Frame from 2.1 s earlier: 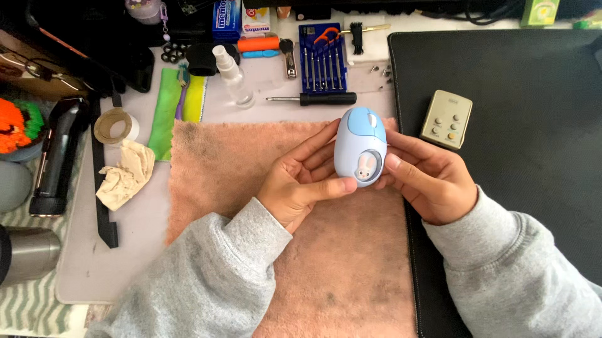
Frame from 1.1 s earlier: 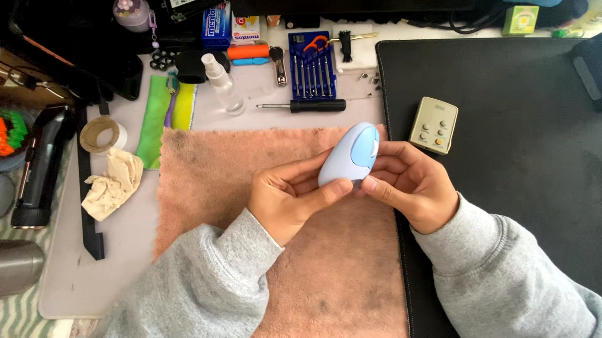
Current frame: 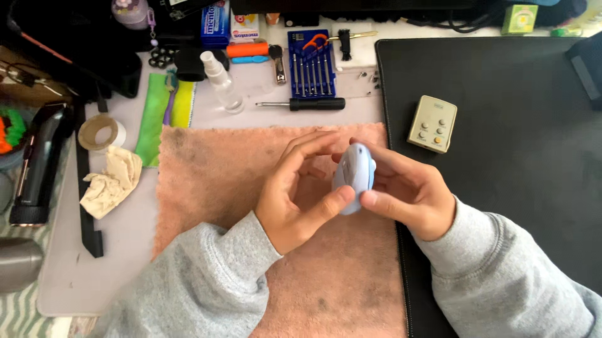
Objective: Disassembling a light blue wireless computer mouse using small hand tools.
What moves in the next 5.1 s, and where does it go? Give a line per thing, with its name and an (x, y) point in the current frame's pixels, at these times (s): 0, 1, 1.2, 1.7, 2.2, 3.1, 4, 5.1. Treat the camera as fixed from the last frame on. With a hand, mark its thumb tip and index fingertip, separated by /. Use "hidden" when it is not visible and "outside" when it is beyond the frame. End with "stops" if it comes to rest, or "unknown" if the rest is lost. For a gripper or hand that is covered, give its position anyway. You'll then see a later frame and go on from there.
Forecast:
light blue wireless mouse: (355, 177) (360, 188) (371, 181) (372, 193) (363, 176) (363, 166) (333, 181) (328, 172)
left hand: (348, 194)/(338, 138) (352, 209)/(347, 151) (343, 184)/(343, 150) (351, 196)/(350, 162) (341, 183)/(342, 152) (335, 176)/(330, 148) (339, 178)/(330, 148) (380, 117)/(400, 114)
right hand: (366, 200)/(356, 143) (378, 212)/(379, 166) (406, 169)/(372, 154) (404, 171)/(354, 168) (395, 161)/(372, 149) (394, 177)/(368, 132) (357, 190)/(359, 161) outside

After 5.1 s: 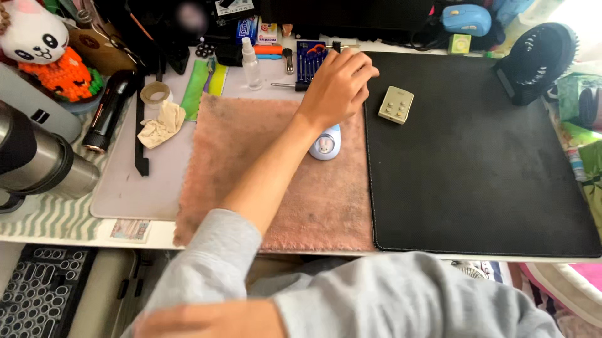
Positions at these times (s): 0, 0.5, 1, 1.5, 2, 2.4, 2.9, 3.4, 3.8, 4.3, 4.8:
light blue wireless mouse: (326, 143) (326, 143) (326, 143) (326, 143) (328, 145) (326, 142) (326, 138) (325, 135) (326, 134) (325, 132) (326, 125)
left hand: (360, 80)/(372, 76) (408, 146)/(457, 151) (545, 321)/(576, 328) (322, 151)/(325, 93) (325, 153)/(323, 101) (325, 153)/(327, 104) (325, 152)/(329, 108) (325, 157)/(322, 98) (324, 159)/(321, 96) (323, 158)/(319, 98) (324, 153)/(322, 98)
right hand: outside (323, 103)/(328, 97) (330, 66)/(335, 68) (344, 120)/(339, 102) (331, 154)/(335, 111) stops

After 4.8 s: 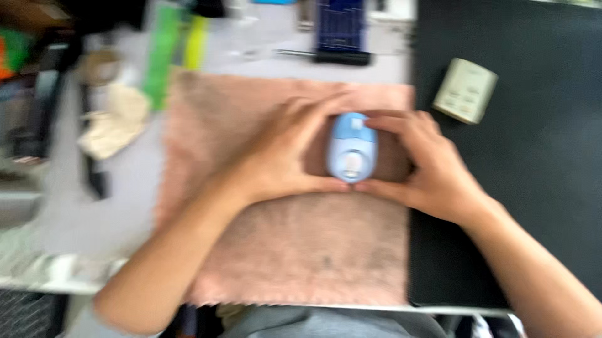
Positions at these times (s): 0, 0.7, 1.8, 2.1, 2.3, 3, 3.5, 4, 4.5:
light blue wireless mouse: (353, 147) (347, 148) (344, 143) (349, 124) (349, 124) (359, 132) (350, 114) (385, 116) (391, 134)
left hand: (347, 190)/(351, 103) (326, 105)/(347, 56) (357, 190)/(352, 87) (357, 175)/(341, 74) (361, 177)/(315, 59) (369, 173)/(326, 73) (371, 168)/(305, 47) (377, 177)/(350, 69) (378, 193)/(365, 88)
right hand: (360, 190)/(367, 125) (422, 124)/(401, 68) (395, 119)/(389, 122) (388, 129)/(380, 128) (393, 141)/(380, 130) (387, 159)/(375, 129) (383, 155)/(380, 96) (393, 145)/(389, 96) (424, 139)/(352, 129)

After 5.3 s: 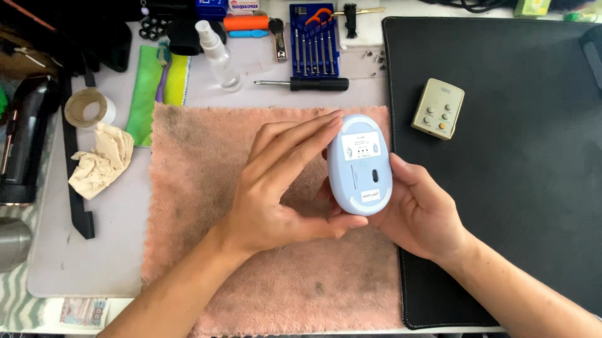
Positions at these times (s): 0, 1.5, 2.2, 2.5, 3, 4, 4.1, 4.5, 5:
light blue wireless mouse: (360, 165) (361, 161) (340, 151) (338, 160) (340, 166) (340, 164) stops
slim gold metal pry tool: (361, 11) (361, 11) (361, 11) (361, 11) (361, 11) (366, 34) (366, 36) (368, 48) (377, 141)
left hand: (368, 223)/(335, 125) (367, 213)/(338, 125) (335, 163)/(343, 144) (337, 172)/(337, 146) (339, 176)/(341, 144) stops
right hand: (394, 155)/(328, 177) (381, 187)/(338, 197) (360, 183)/(348, 124) (411, 120)/(395, 99) (392, 21)/(388, 24) outside outside (382, 34)/(368, 33) (370, 87)/(370, 85)

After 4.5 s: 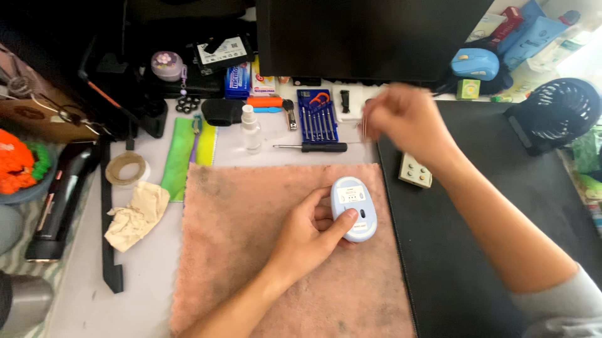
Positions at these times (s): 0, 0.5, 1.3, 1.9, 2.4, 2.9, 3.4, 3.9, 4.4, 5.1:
light blue wireless mouse: (354, 209) (355, 208) (355, 209) (357, 210) (350, 209) (342, 217) (337, 215) (340, 219) (350, 213) (353, 215)
slim gold metal pry tool: (364, 125) (372, 192) stops
small silver precision screwdriver: (315, 125) (315, 125) (315, 125) (325, 119) (369, 189) (354, 185) (377, 202) (365, 211) (370, 213) (374, 214)
left hand: (355, 213)/(349, 193) (357, 216)/(349, 192) (356, 216)/(349, 190) (358, 218)/(353, 191) (349, 218)/(349, 179) (355, 223)/(346, 194) (348, 210)/(347, 189) (352, 218)/(343, 197) (345, 211)/(353, 190) (349, 218)/(358, 190)
right hand: (376, 118)/(366, 116) (365, 151)/(364, 150) (313, 113)/(313, 104) (331, 94)/(349, 99) (348, 163)/(347, 155) (354, 188)/(357, 181) (377, 192)/(379, 197) (366, 216)/(360, 203) (367, 210)/(361, 203) (366, 210)/(362, 203)

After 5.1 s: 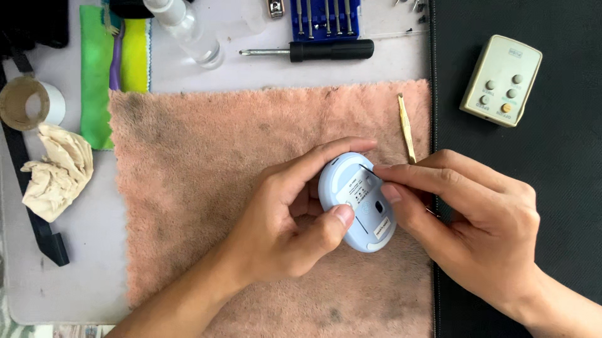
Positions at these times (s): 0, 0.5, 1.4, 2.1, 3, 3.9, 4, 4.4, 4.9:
light blue wireless mouse: (357, 202) (361, 205) (362, 205) (363, 204) (367, 209) (362, 211) (359, 211) (345, 182) (371, 216)
small silver precision screwdriver: (400, 191) (401, 194) (376, 186) (382, 184) (386, 184) (408, 195) (412, 198) (413, 198) (422, 199)
left hand: (350, 211)/(375, 150) (355, 220)/(378, 146) (356, 223)/(368, 137) (356, 221)/(367, 135) (358, 225)/(369, 135) (355, 208)/(367, 134) (354, 199)/(367, 130) (361, 216)/(357, 120) (352, 192)/(389, 148)
right hand: (385, 187)/(380, 172) (385, 193)/(381, 181) (376, 198)/(377, 190) (380, 193)/(385, 190) (387, 195)/(391, 187) (386, 186)/(394, 188) (385, 189)/(390, 184) (382, 195)/(390, 182) (394, 190)/(394, 184)

